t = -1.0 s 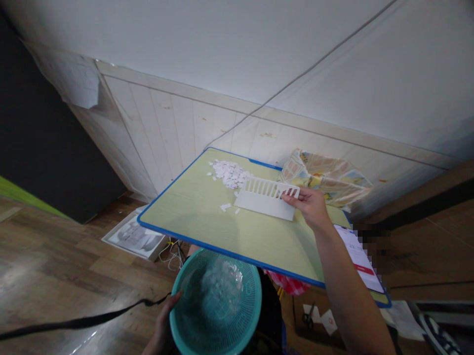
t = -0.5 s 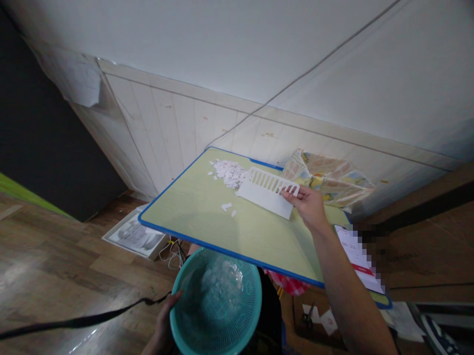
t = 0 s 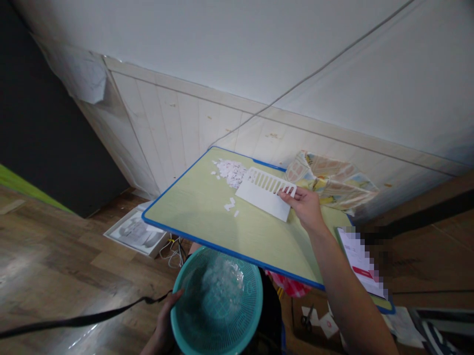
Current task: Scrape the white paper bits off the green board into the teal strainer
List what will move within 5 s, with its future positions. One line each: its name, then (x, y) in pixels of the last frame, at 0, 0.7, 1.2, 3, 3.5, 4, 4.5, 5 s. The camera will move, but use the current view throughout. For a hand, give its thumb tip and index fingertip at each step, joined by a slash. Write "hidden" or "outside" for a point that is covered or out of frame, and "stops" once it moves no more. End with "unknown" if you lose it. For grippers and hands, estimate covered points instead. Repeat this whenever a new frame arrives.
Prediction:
white slotted plastic scraper: (267, 193) (266, 200) (266, 202) (249, 224) (287, 220) (299, 212) (309, 211) (291, 199)
right hand: (278, 195)/(279, 191) (281, 199)/(280, 196) (280, 200)/(280, 199) (262, 233)/(258, 233) (303, 227)/(301, 223) (315, 220)/(314, 216) (324, 218)/(323, 214) (303, 203)/(303, 199)

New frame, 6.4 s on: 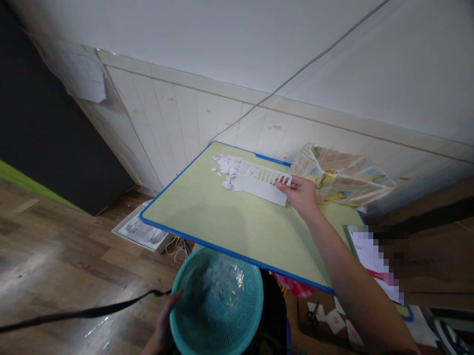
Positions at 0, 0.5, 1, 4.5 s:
white slotted plastic scraper: (262, 183) (267, 183) (269, 184) (272, 185)
right hand: (276, 184)/(276, 183) (279, 183)/(279, 182) (281, 183)/(280, 182) (285, 183)/(286, 182)

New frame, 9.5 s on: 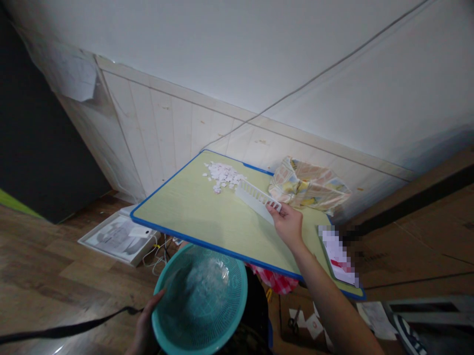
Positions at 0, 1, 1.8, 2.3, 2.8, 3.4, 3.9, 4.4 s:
white slotted plastic scraper: (258, 200) (246, 215) (254, 226) (258, 233) (253, 249) (250, 241) (255, 236) (245, 218)
left hand: (171, 295)/(166, 292) (171, 285)/(178, 274) (167, 277)/(179, 270) (164, 277)/(173, 275) (160, 277)/(169, 278) (155, 276)/(162, 278) stops
right hand: (269, 207)/(268, 210) (262, 220)/(258, 218) (272, 234)/(267, 232) (275, 240)/(271, 239) (271, 251)/(267, 251) (269, 244)/(265, 244) (271, 238)/(270, 235) (260, 222)/(260, 218)

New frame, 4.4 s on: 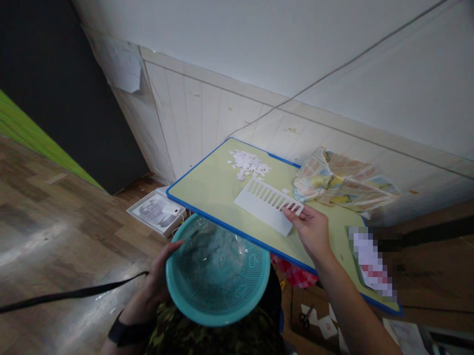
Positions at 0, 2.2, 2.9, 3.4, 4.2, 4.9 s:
white slotted plastic scraper: (268, 206) (269, 176) (269, 176) (273, 179) (271, 178) (274, 176)
teal plastic strainer: (218, 267) (225, 274) stops
left hand: (187, 245)/(190, 246) (199, 260)/(200, 265) stops
right hand: (285, 211)/(284, 208) (281, 175)/(282, 172) (281, 175)/(282, 172) (285, 176)/(287, 173) stops

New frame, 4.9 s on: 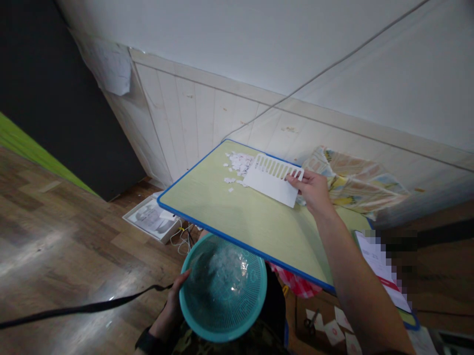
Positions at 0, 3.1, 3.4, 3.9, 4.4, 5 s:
white slotted plastic scraper: (273, 179) (284, 184) (278, 185) (280, 188) (287, 184) (286, 189)
right hand: (285, 179)/(287, 175) (297, 181)/(297, 176) (294, 182)/(293, 178) (295, 183)/(294, 179) (299, 180)/(299, 175) (301, 184)/(300, 179)

